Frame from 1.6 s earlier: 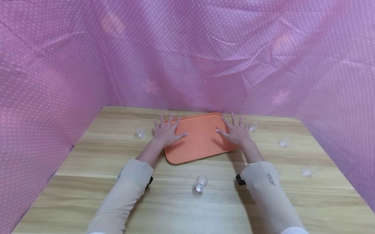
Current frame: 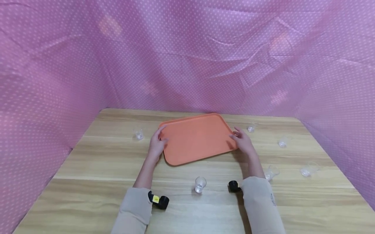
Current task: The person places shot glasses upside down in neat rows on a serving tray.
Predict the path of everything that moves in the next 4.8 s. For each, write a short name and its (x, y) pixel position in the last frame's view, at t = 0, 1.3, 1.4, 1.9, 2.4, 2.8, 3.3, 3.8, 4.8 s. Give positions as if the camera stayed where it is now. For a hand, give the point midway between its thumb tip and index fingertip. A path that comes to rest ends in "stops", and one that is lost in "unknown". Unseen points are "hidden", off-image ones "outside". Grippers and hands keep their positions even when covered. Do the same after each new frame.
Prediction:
left hand: (165, 133) (161, 136) (161, 136) (160, 135) (159, 138) stops
right hand: (229, 131) (233, 140) stops

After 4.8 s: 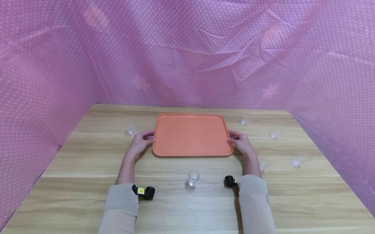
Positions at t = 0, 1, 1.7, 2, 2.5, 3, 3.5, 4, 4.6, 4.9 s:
clear shot glass: (130, 129) (130, 129) (130, 129) (130, 130) (131, 130) (131, 130) (131, 130) (137, 128) (154, 120) (164, 115)
left hand: (153, 135) (127, 117) (126, 120) (130, 127) unknown

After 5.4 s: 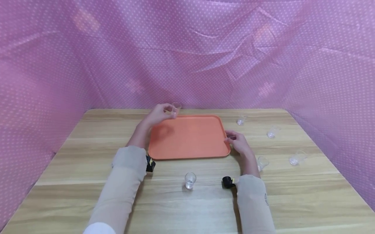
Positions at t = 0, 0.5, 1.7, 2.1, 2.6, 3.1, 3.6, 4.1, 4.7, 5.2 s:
clear shot glass: (176, 110) (195, 111) (207, 112) (207, 117) (206, 119) (211, 123) (216, 126) stops
left hand: (174, 113) (193, 115) (202, 114) (203, 115) (206, 114) (211, 120) (215, 122) (217, 123) stops

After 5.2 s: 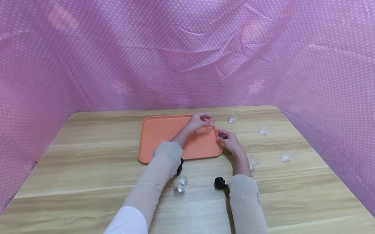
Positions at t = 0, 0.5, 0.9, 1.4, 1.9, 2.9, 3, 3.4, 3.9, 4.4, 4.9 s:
clear shot glass: (182, 184) (182, 184) (182, 184) (182, 184) (182, 184) (182, 183) (181, 182) (181, 181) (188, 169) (191, 151) (196, 140)
left hand: (209, 120) (195, 112) (182, 135) (175, 166) (177, 181) (180, 188) (180, 188) (180, 187) (185, 174) (188, 154) (192, 145)

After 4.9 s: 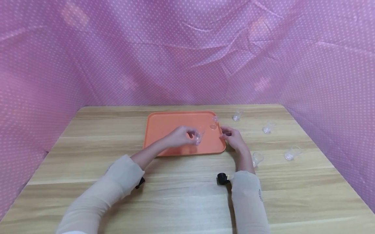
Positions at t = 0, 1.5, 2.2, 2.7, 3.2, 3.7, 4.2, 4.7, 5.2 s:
clear shot glass: (200, 136) (200, 119) (198, 115) (204, 119) (207, 122) stops
left hand: (196, 141) (195, 121) (197, 110) (203, 113) (207, 117) (206, 118) (206, 118) (204, 113) (183, 102)

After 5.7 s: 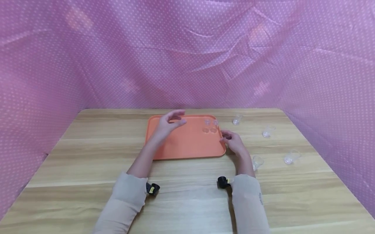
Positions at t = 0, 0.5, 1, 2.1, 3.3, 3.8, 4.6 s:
clear shot glass: (257, 163) (257, 163) (257, 163) (256, 164) (254, 163) (248, 148) (229, 132)
left hand: (181, 115) (142, 119) (142, 131) (144, 134) stops
right hand: (218, 135) (233, 121) (263, 142) (250, 164) (249, 165) (242, 151) (225, 134)

